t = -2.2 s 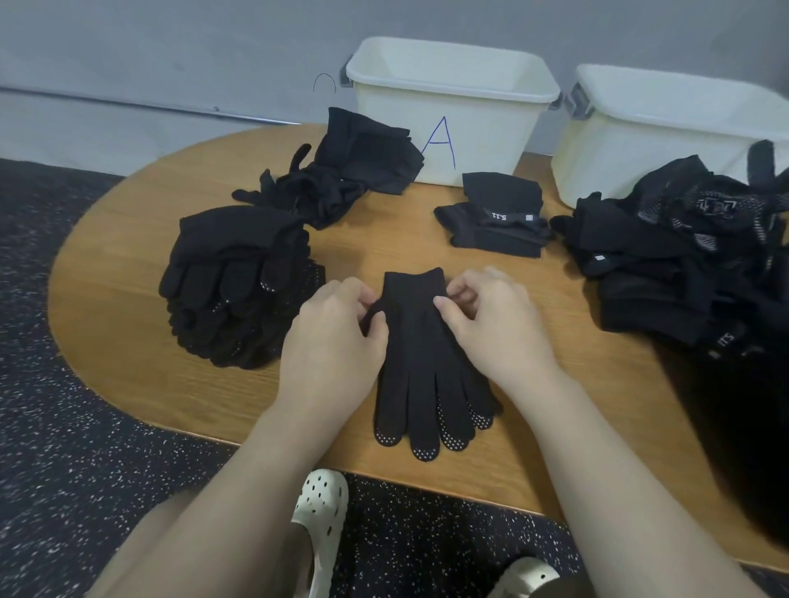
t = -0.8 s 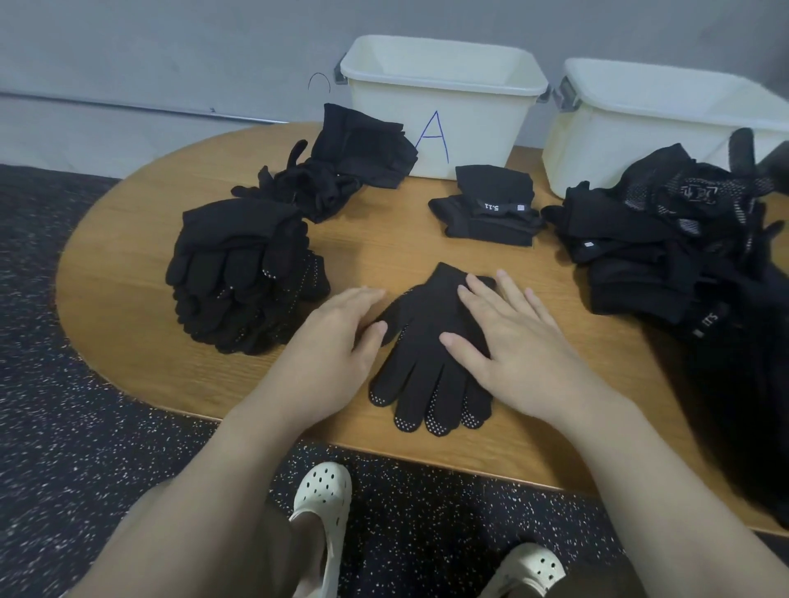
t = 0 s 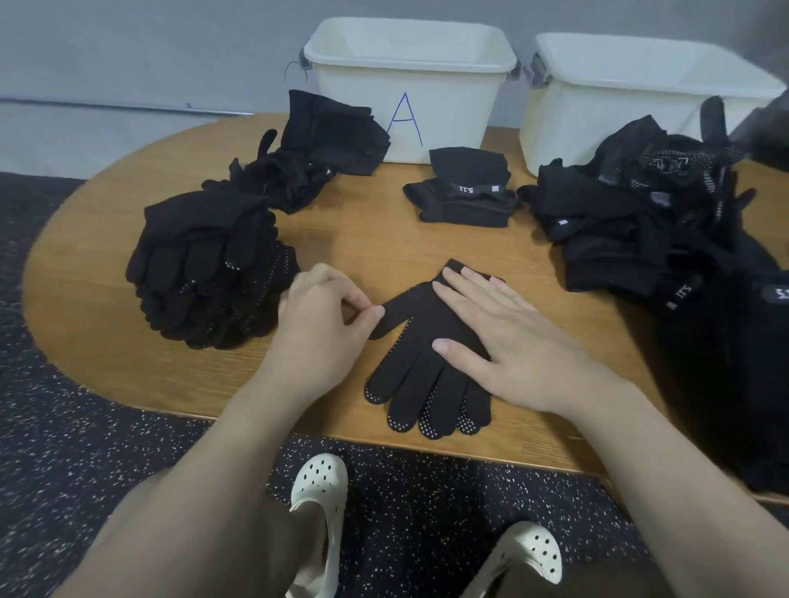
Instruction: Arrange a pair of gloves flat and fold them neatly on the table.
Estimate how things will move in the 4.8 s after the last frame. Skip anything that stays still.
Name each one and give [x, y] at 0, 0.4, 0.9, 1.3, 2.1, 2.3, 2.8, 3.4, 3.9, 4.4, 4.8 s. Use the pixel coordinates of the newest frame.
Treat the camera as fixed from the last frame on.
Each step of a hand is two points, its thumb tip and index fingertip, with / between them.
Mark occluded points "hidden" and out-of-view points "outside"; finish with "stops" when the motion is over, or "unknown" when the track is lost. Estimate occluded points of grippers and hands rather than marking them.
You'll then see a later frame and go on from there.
left hand: [380, 304]/[369, 314] [389, 346]/[369, 359] [379, 343]/[357, 359] [392, 355]/[366, 370] [394, 377]/[359, 384] [406, 380]/[370, 384] [426, 395]/[392, 414] [458, 392]/[415, 405] [444, 391]/[414, 418] [443, 367]/[427, 390] [406, 298]/[437, 272]
right hand: [440, 336]/[435, 275] [439, 333]/[436, 276] [443, 332]/[443, 275] [435, 332]/[444, 273] [436, 331]/[444, 274] [434, 332]/[445, 273] [438, 331]/[446, 274] [441, 330]/[446, 274] [448, 321]/[445, 276] [442, 329]/[446, 274] [420, 371]/[462, 268]

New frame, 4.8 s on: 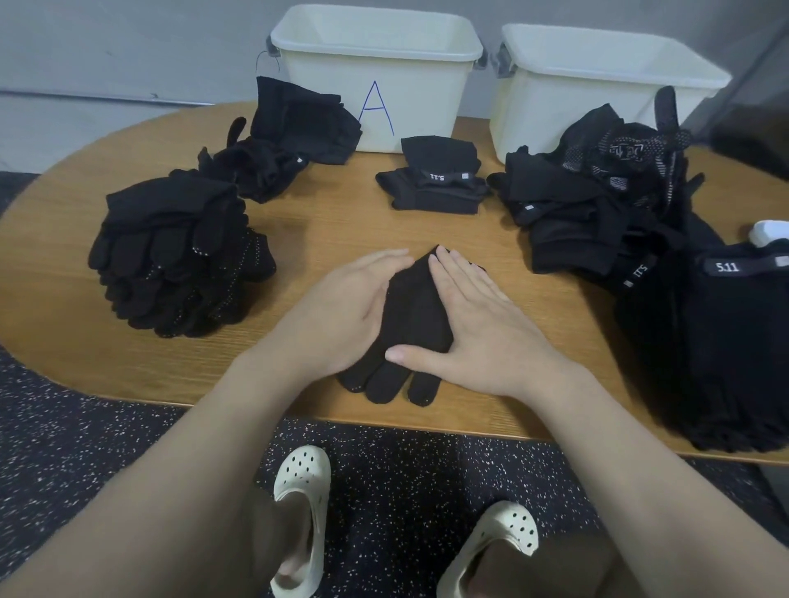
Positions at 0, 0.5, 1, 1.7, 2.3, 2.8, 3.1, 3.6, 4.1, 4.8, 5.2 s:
pair of black knit gloves: [411, 324] [425, 335] [429, 329] [442, 320] [429, 299] [421, 327] [427, 329] [428, 332] [419, 329] [421, 333] [424, 335]
left hand: [378, 282]/[408, 256] [426, 357]/[410, 272] [430, 329]/[419, 263] [454, 329]/[430, 255] [363, 280]/[362, 243] [374, 292]/[394, 273] [392, 288]/[413, 271] [409, 316]/[426, 278] [398, 321]/[396, 284] [401, 310]/[392, 279] [409, 314]/[385, 303]
right hand: [392, 350]/[433, 252] [410, 383]/[438, 254] [463, 264]/[496, 246] [439, 262]/[445, 261] [444, 258]/[434, 260] [450, 322]/[431, 313] [457, 334]/[434, 319] [429, 375]/[420, 326] [435, 335]/[437, 274] [431, 309]/[453, 267] [418, 314]/[432, 291]

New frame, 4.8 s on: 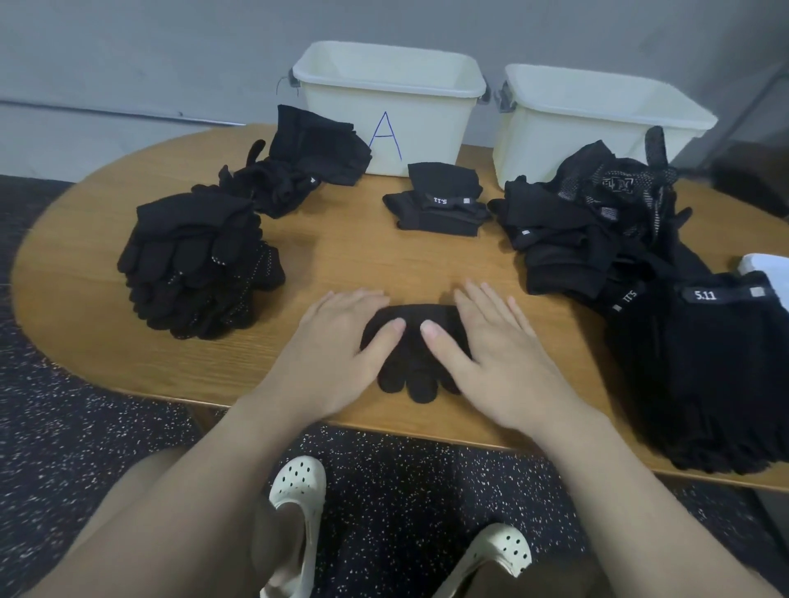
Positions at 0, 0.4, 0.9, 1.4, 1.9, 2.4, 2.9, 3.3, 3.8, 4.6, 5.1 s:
pair of black knit gloves: [417, 345] [420, 349] [387, 318] [235, 267] [174, 209] [190, 233] [168, 231] [190, 237] [198, 247] stops
dotted black glove with logo: [256, 183] [256, 183] [256, 183] [256, 183] [256, 183] [256, 183] [256, 183] [256, 183] [256, 183] [265, 189] [241, 104]
left hand: [398, 322]/[392, 294] [406, 327]/[385, 316] [356, 277]/[356, 277] [178, 265]/[188, 250] [116, 195]/[131, 186] [135, 206]/[148, 211] [86, 179]/[118, 172] [144, 221]/[165, 186] [154, 241]/[169, 203] [249, 190]/[249, 171] [225, 49]/[198, 47]
right hand: [426, 323]/[450, 285] [415, 328]/[429, 307] [400, 301]/[398, 292] [226, 239]/[224, 222] [188, 196]/[181, 182] [205, 208]/[211, 209] [153, 180]/[193, 170] [174, 227]/[191, 194] [187, 243]/[201, 210] [269, 183]/[277, 178] [287, 70]/[280, 70]

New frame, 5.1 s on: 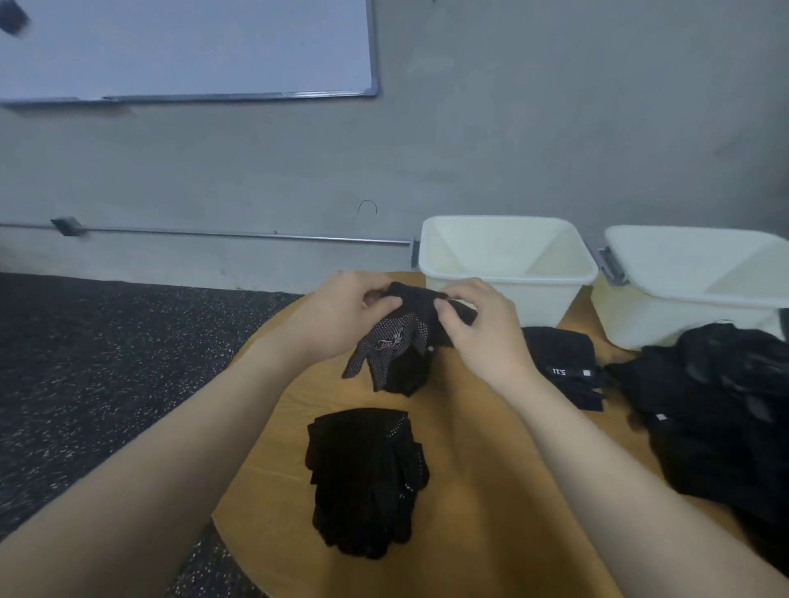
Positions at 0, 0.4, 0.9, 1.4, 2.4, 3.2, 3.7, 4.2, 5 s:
dotted black glove with logo: [401, 330] [528, 449] outside [572, 579] [575, 595] [574, 594] outside stops
black fingerless glove: [409, 370] [409, 370] [409, 370] [409, 370] [409, 370] [409, 370] [409, 370] [408, 367] [542, 398]
black fingerless 5.11 glove: [441, 320] [441, 320] [441, 320] [441, 320] [441, 320] [441, 320] [441, 320] [441, 320] [491, 386]
left hand: [396, 300]/[384, 315] [511, 380]/[510, 385] [602, 555]/[605, 564] [535, 486]/[534, 500] [546, 567]/[532, 492] [527, 551]/[522, 481] [498, 513]/[488, 458] [487, 505]/[477, 452] [489, 507]/[477, 451]
right hand: [441, 303]/[434, 302] [567, 356]/[563, 380] [668, 565]/[656, 587] [590, 489]/[581, 496] [592, 575]/[574, 501] [571, 585]/[563, 502] [544, 481]/[533, 442] [410, 390]/[404, 349] [552, 371]/[547, 384]

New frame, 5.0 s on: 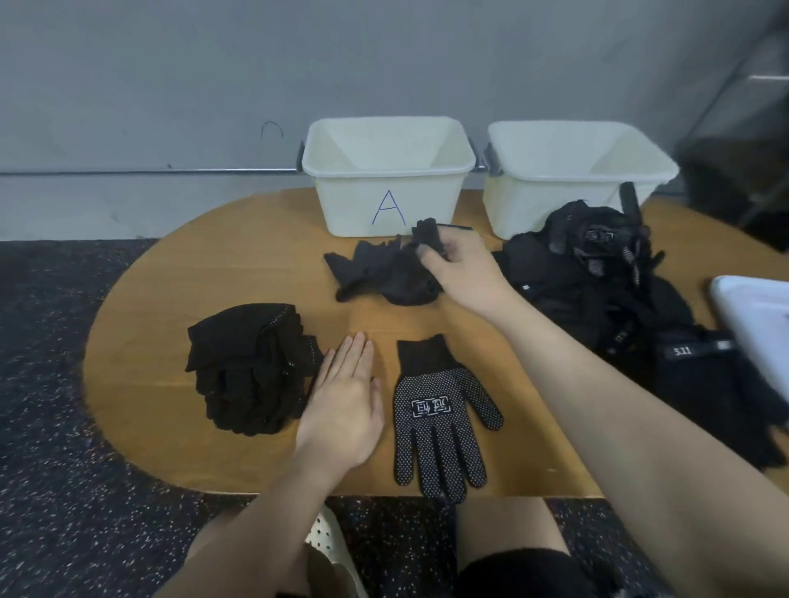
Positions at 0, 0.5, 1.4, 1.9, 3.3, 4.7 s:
black fingerless glove: [413, 271] [525, 336] [563, 390] [535, 396] [525, 413] [547, 410]
black fingerless 5.11 glove: [367, 268] [444, 333] [492, 374] [492, 374] [492, 374] [449, 366]
left hand: [374, 375]/[368, 334] [374, 374]/[368, 335] [465, 388]/[468, 344] [489, 422]/[470, 343] [527, 415]/[523, 362] [400, 387]/[401, 351]
right hand: [419, 244]/[420, 261] [550, 302]/[535, 322] [606, 371]/[584, 375] [574, 369]/[557, 385] [563, 428]/[571, 384] [438, 388]/[437, 347]

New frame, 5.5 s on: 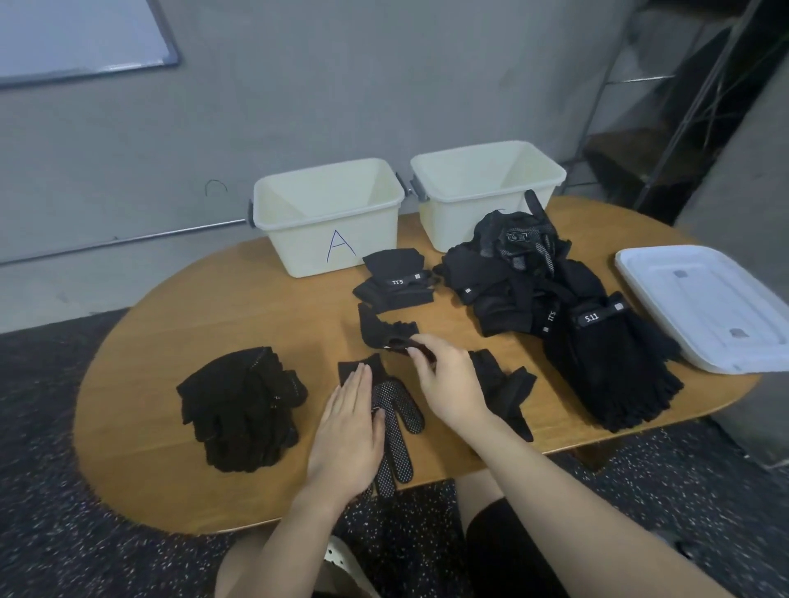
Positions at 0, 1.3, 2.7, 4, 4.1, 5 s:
black fingerless glove: [499, 388] [499, 388] [499, 388] [478, 400] [479, 401] [484, 386]
black fingerless 5.11 glove: [392, 335] [467, 398] [490, 399] [478, 399] [479, 400] [477, 385]
left hand: [379, 402]/[362, 361] [471, 399]/[461, 372] [490, 388]/[482, 352] [509, 459]/[487, 419] [502, 464]/[488, 426] [483, 431]/[480, 383]
right hand: [413, 346]/[407, 339] [492, 385]/[487, 387] [509, 398]/[532, 369] [526, 415]/[508, 372] [523, 415]/[507, 373] [503, 416]/[498, 406]

